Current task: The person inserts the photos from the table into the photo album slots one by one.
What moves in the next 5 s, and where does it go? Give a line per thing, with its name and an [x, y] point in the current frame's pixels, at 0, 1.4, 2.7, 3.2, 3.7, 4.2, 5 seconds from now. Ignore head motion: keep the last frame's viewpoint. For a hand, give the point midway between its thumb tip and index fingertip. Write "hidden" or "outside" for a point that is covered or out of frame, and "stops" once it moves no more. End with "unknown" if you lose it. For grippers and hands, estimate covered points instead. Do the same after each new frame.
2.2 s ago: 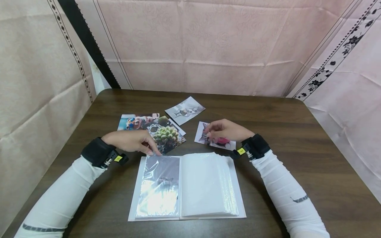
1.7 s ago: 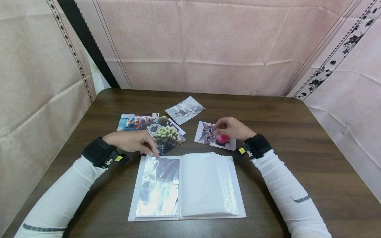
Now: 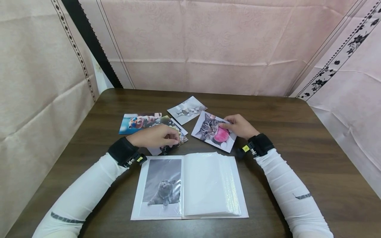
photo of tabby cat with pink ball: [214, 131] [197, 125] [191, 121] [190, 121] stops
left hand: [177, 143] [186, 135] [179, 130] [178, 129] [179, 129] [181, 132] [177, 132]
right hand: [218, 126] [202, 125] [207, 151] [204, 158] [204, 157] [208, 155] [211, 152]

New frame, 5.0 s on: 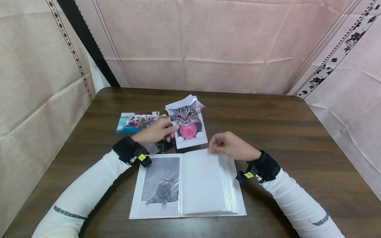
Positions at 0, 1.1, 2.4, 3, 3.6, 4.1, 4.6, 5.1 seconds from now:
photo of tabby cat with pink ball: [187, 122] [192, 130] [198, 130] [197, 131] [197, 132] [197, 132] stops
left hand: [175, 131] [178, 136] [183, 136] [184, 134] [182, 118] [183, 120] stops
right hand: [208, 151] [208, 150] [205, 143] stops

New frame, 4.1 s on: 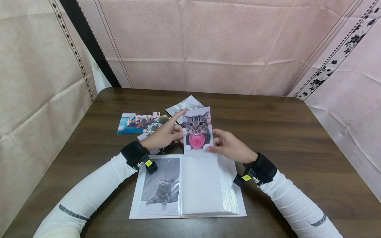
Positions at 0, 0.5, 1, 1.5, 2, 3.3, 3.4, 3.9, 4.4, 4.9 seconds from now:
photo of tabby cat with pink ball: [197, 132] [196, 133] [196, 135] [197, 138] [197, 139] [197, 144] [197, 144] [197, 146] [197, 148] [197, 149]
left hand: [184, 121] [184, 122] [184, 124] [184, 125] [184, 126] [187, 128] [187, 128] [186, 129] stops

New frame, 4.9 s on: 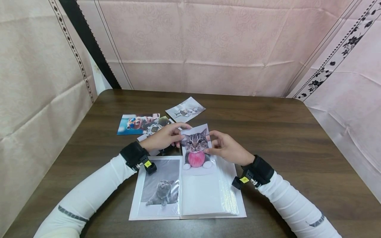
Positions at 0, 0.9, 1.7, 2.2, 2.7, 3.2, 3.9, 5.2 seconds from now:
photo of tabby cat with pink ball: [196, 150] [196, 153] [197, 156] [197, 159] [197, 161] [197, 162] [197, 164] [198, 166]
left hand: [186, 133] [186, 134] [187, 137] [188, 139] [188, 141] stops
right hand: [204, 145] [205, 137] [204, 140] [204, 141] [203, 144] stops

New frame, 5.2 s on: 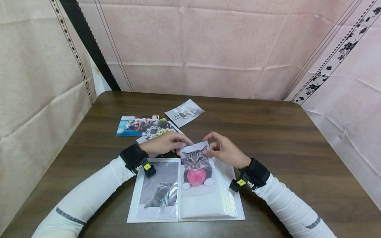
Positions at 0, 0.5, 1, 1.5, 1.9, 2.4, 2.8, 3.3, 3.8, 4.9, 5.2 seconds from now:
photo of tabby cat with pink ball: [196, 168] [196, 170] [197, 172] [197, 175] [197, 176] [197, 180] [198, 181] [197, 181] [197, 181] [195, 179] [194, 179]
left hand: [188, 145] [187, 147] [188, 149] [188, 151] stops

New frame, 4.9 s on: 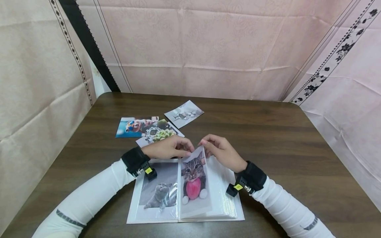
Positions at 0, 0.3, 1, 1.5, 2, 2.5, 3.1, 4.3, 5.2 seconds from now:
left hand: [191, 154] [190, 153] [180, 147] [172, 144] [170, 157] [164, 146] [148, 130] [151, 127] [160, 122]
right hand: [200, 145] [200, 144] [199, 147] [199, 149] [199, 150] [198, 155] [196, 157] [195, 156] [187, 132]

